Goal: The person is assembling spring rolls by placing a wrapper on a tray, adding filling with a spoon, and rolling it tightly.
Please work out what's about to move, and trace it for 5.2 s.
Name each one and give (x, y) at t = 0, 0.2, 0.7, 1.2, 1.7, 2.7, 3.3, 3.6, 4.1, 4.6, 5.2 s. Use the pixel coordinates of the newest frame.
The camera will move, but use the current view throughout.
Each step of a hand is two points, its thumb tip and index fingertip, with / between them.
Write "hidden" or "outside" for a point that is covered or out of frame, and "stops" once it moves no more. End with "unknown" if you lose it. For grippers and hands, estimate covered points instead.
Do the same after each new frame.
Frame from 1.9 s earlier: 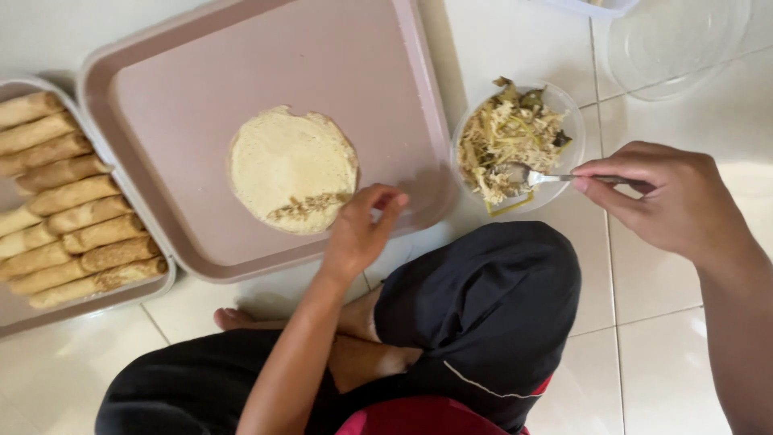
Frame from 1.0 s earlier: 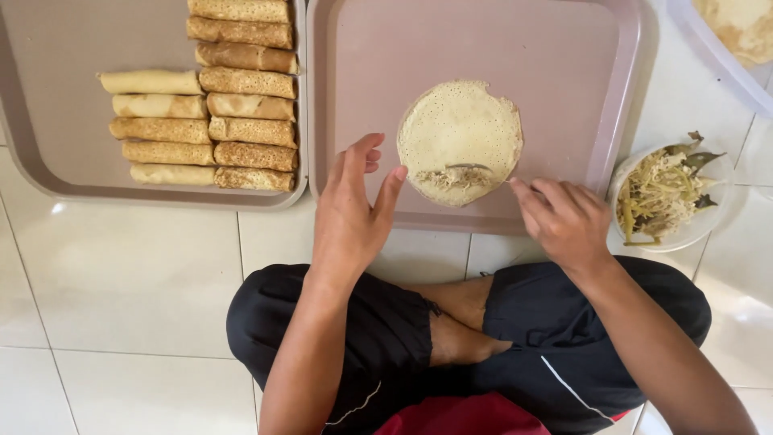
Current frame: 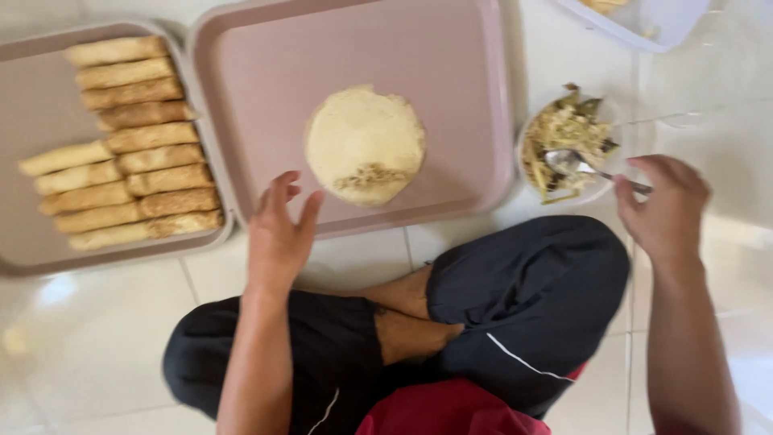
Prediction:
portion of shredded filling: (370, 179) (370, 179) (366, 181) (362, 183) hidden hidden (362, 189) (366, 183) (365, 182) (364, 180) (345, 187)
left hand: (319, 199)/(296, 175) (343, 197)/(328, 170) (361, 185)/(354, 183) (351, 199)/(346, 179) (354, 187)/(352, 184) (356, 190)/(356, 186) (356, 189)/(351, 187) (350, 180)/(351, 182) (348, 187)/(350, 185) (339, 196)/(338, 177) (334, 185)/(332, 186)
right hand: (624, 182)/(631, 165) (501, 172)/(506, 148) (372, 189)/(367, 171) (367, 188)/(365, 178) (368, 184)/(367, 179) (369, 187)/(367, 184) (371, 188)/(373, 185) (375, 182)/(377, 177) (378, 185)/(377, 183) (391, 183)/(384, 169) (354, 192)/(350, 184)

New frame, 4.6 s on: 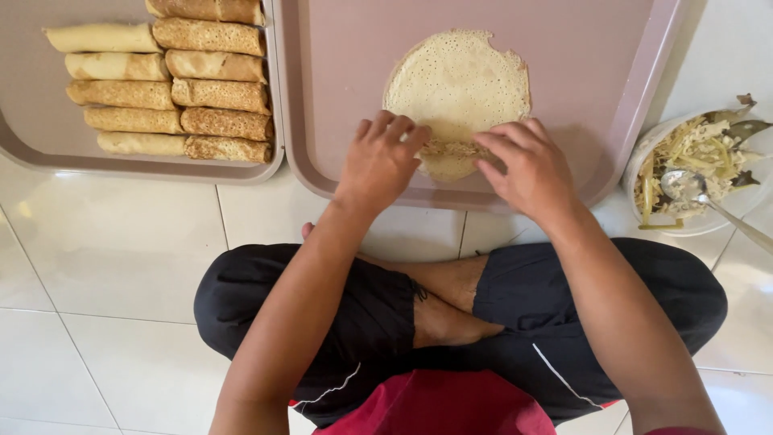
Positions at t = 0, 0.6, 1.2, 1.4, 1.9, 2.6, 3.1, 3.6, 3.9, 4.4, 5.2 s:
portion of shredded filling: (449, 149) (422, 151) (442, 147) (440, 146) (428, 146) (420, 148) (414, 150) (419, 147) (440, 148) (452, 149) (449, 150)
left hand: (412, 159)/(421, 138) (409, 145)/(407, 146) (416, 145)/(415, 145) (418, 142)/(417, 146) (412, 142)/(409, 147) (399, 160)/(407, 147) (399, 156)/(406, 129) (401, 159)/(402, 139) (404, 147)/(408, 144) (413, 152)/(417, 144) (428, 146)/(422, 147)
right hand: (481, 159)/(478, 142) (435, 160)/(433, 150) (465, 160)/(463, 143) (460, 151)/(456, 141) (438, 151)/(444, 149) (419, 155)/(426, 153) (417, 158)/(418, 148) (419, 155)/(429, 140) (461, 130)/(462, 114) (482, 167)/(482, 138) (472, 158)/(470, 151)

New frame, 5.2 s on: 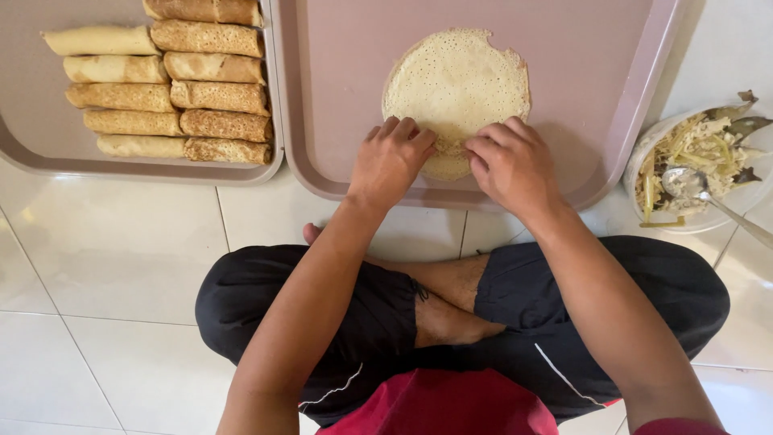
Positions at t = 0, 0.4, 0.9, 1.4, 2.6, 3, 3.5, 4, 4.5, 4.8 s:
left hand: (428, 143)/(422, 144) (441, 145)/(440, 147) (434, 148)/(433, 148) (436, 153)/(434, 151) (410, 163)/(414, 139) (407, 159)/(411, 144) (420, 162)/(424, 141) (432, 162)/(436, 136) (437, 150)/(439, 153) (436, 157)/(435, 150)
right hand: (473, 154)/(470, 148) (463, 151)/(463, 147) (441, 159)/(450, 153) (446, 162)/(449, 146) (480, 164)/(477, 148) (498, 158)/(491, 141) (495, 159)/(489, 151) (475, 154)/(473, 149) (466, 158)/(467, 151) (458, 161)/(466, 152)

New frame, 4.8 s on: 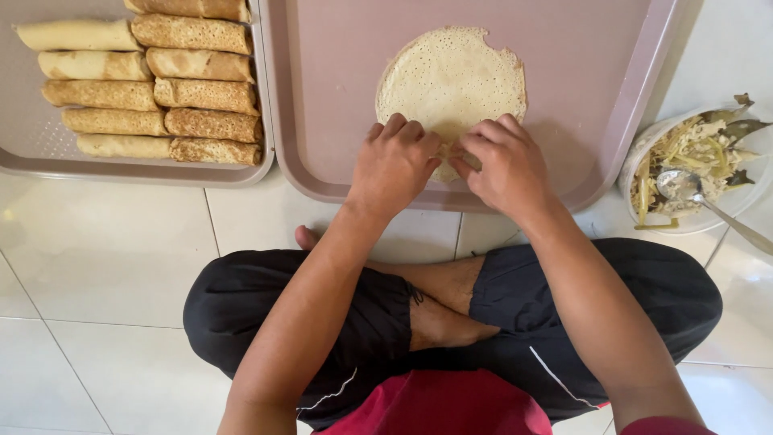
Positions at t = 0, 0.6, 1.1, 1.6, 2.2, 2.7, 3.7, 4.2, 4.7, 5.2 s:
left hand: (429, 155)/(428, 148) (424, 146)/(422, 147) (412, 152)/(416, 149) (416, 152)/(418, 144) (408, 152)/(414, 147) (425, 150)/(425, 149) (421, 159)/(419, 140) (414, 157)/(421, 129) (407, 156)/(411, 141) (406, 156)/(411, 140)
right hand: (452, 159)/(460, 150) (452, 153)/(454, 150) (472, 161)/(466, 148) (448, 160)/(448, 152) (466, 159)/(460, 147) (445, 160)/(449, 153) (490, 160)/(485, 140) (480, 160)/(479, 141) (470, 161)/(471, 138) (462, 159)/(461, 146)

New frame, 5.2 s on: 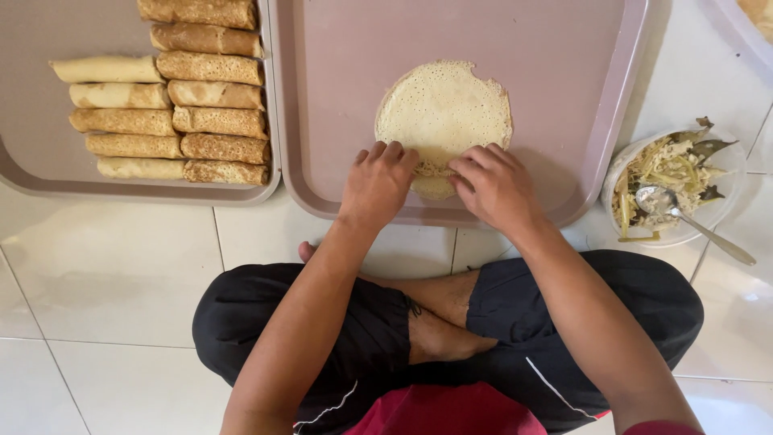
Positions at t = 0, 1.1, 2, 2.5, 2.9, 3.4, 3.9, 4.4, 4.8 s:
portion of shredded filling: (432, 169) (442, 168) stops
left hand: (402, 178)/(407, 163) (400, 166)/(396, 163) (409, 171)/(409, 163) (436, 167)/(430, 170) (435, 162)/(432, 156) (398, 146)/(375, 142) (402, 170)/(397, 161) (410, 170)/(409, 160) (409, 168)/(409, 161)
right hand: (454, 180)/(453, 168) (486, 176)/(488, 159) (471, 175)/(470, 166) (452, 175)/(455, 170) (458, 166)/(463, 157) (504, 153)/(523, 148) (495, 178)/(503, 159) (477, 173)/(476, 163) (482, 174)/(481, 163)

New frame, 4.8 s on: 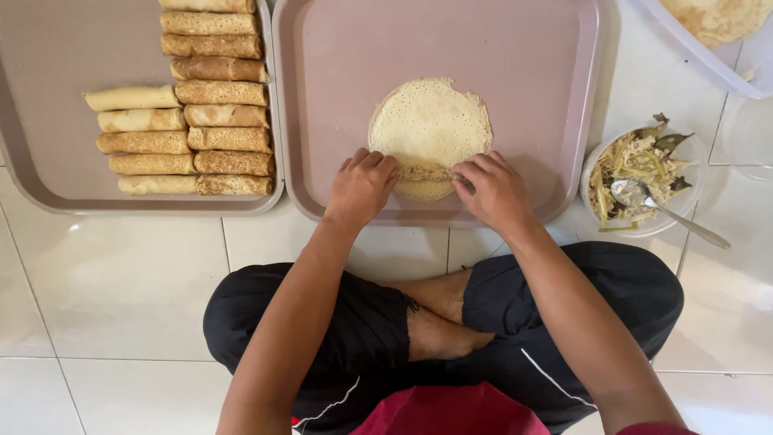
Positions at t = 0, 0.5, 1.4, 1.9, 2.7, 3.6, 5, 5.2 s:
round spring roll wrapper: (430, 138) (430, 138) (430, 138) (424, 135) (428, 134) (427, 127) (428, 121) (428, 120)
left hand: (392, 179)/(391, 172) (388, 177)/(389, 171) (378, 190)/(373, 167) (406, 197)/(412, 193) (413, 185)/(411, 184) (399, 148)/(400, 140) (419, 190)/(416, 148) (410, 185)/(412, 144)
right hand: (458, 181)/(456, 171) (439, 180)/(436, 175) (459, 180)/(453, 173) (476, 171)/(474, 164) (442, 190)/(443, 180) (440, 151)/(440, 137) (450, 196)/(441, 151) (450, 192)/(443, 150)

